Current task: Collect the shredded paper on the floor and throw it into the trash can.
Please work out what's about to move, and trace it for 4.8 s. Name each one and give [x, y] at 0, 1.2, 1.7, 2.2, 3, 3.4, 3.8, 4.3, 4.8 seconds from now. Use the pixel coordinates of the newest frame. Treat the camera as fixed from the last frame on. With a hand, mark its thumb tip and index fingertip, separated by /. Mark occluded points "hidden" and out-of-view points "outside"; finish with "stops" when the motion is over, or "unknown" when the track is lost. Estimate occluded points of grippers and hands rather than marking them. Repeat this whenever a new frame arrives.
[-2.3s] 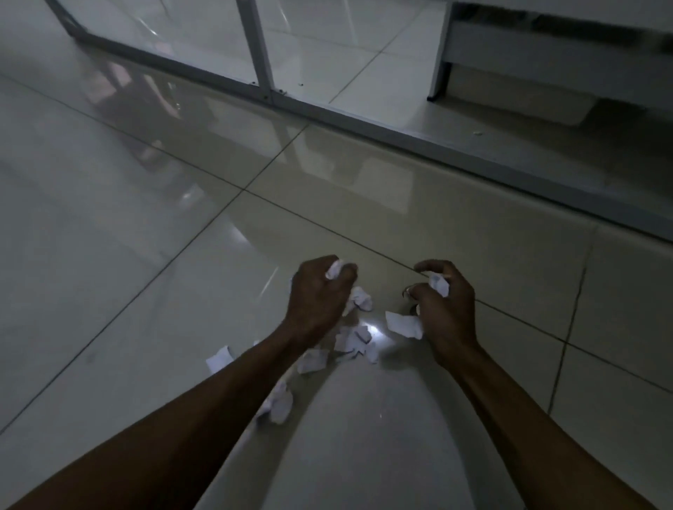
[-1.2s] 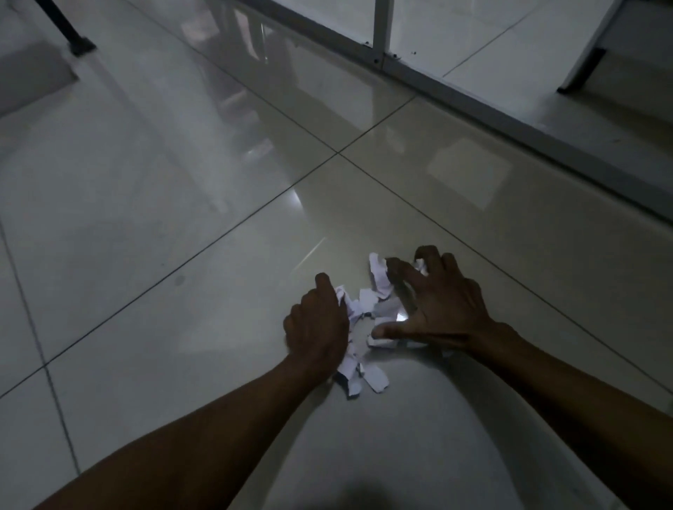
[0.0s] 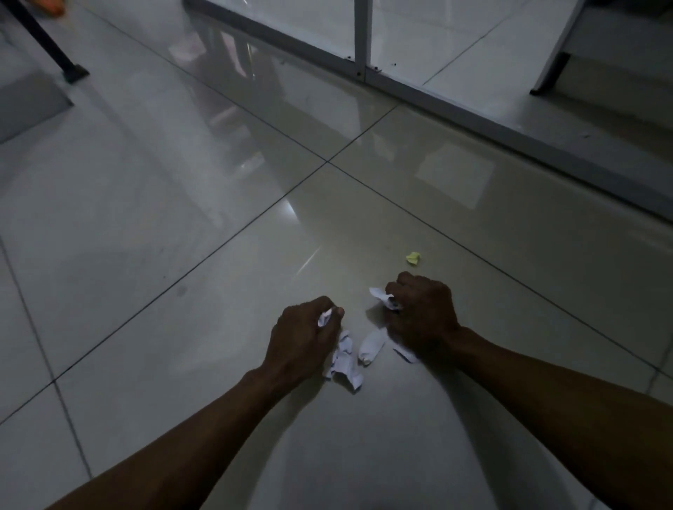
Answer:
bunch of torn white paper: [325, 318] [444, 329] [448, 329] [333, 293] [323, 362] [333, 361] [332, 338] [356, 300] [343, 341]
large bunch of torn white paper: [386, 300] [520, 317] [514, 329] [455, 328] [429, 321] [359, 330] [390, 307] [414, 259] [431, 308]
left hand: [338, 304]/[328, 327] [461, 336]/[435, 324] [450, 322]/[440, 330] [346, 300]/[353, 284] [330, 356]/[331, 355] [340, 354]/[329, 356] [337, 332]/[326, 331] [360, 298]/[354, 312] [355, 339]/[348, 340]
right hand: [387, 298]/[395, 306] [499, 313]/[511, 323] [505, 307]/[506, 307] [441, 309]/[433, 305] [404, 309]/[411, 327] [346, 333]/[358, 339] [380, 304]/[382, 309] [410, 257]/[415, 257] [418, 314]/[431, 330]

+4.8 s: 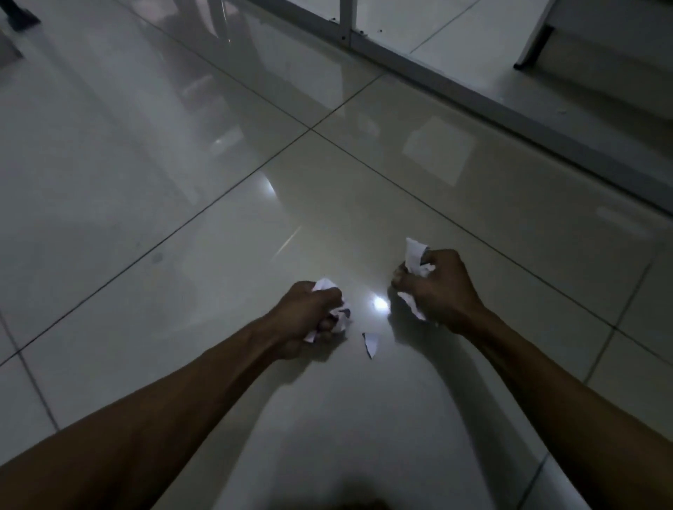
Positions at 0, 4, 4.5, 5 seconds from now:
large bunch of torn white paper: [414, 273] outside hidden hidden
right hand: [402, 279]/[414, 294] outside unknown

